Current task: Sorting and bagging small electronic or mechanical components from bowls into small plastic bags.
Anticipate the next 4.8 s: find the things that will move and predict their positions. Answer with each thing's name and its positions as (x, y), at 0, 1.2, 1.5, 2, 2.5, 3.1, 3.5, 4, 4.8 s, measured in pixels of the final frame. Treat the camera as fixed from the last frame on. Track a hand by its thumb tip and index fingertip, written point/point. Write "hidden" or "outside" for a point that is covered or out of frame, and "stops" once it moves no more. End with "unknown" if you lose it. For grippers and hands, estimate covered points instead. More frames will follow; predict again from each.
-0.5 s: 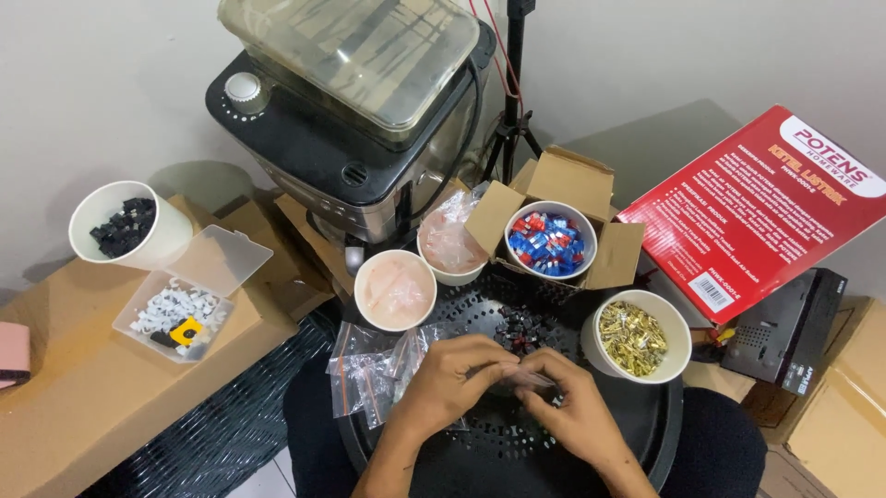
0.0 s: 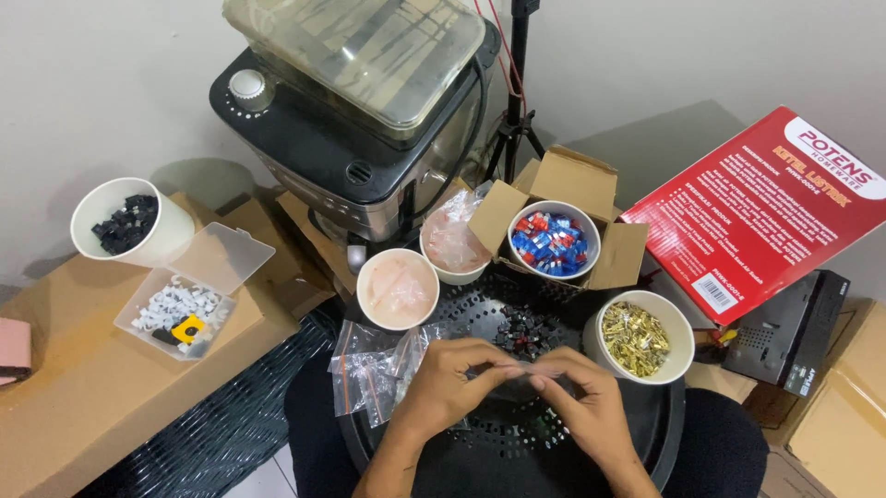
small clear zip bag of components: (523, 378) (523, 380) (515, 373) (456, 357) (455, 329) stops
left hand: (520, 370)/(524, 369) (522, 377)/(524, 376) (521, 375)/(520, 358) (458, 344)/(479, 332) (438, 335)/(471, 312) (486, 343)/(478, 323) (491, 340)/(479, 329) stops
right hand: (532, 378)/(522, 372) (538, 375)/(528, 375) (543, 372)/(530, 380) (537, 363)/(524, 354) (536, 363)/(522, 360) (521, 367)/(510, 362) (512, 358)/(514, 344) (501, 357)/(515, 319) (493, 357)/(508, 311)

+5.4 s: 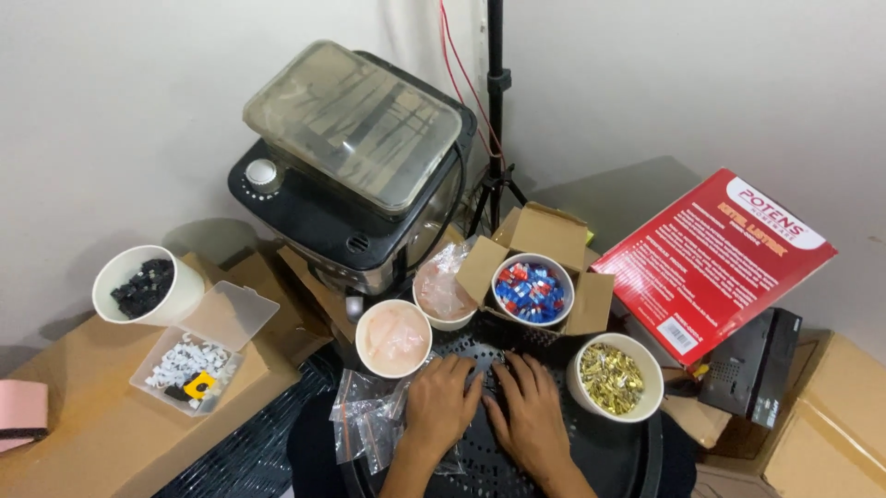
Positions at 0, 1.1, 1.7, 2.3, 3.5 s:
left hand: (480, 373)/(474, 365) (479, 365)/(476, 359) (481, 394)/(475, 383) (429, 364)/(422, 344) (452, 377)/(443, 356)

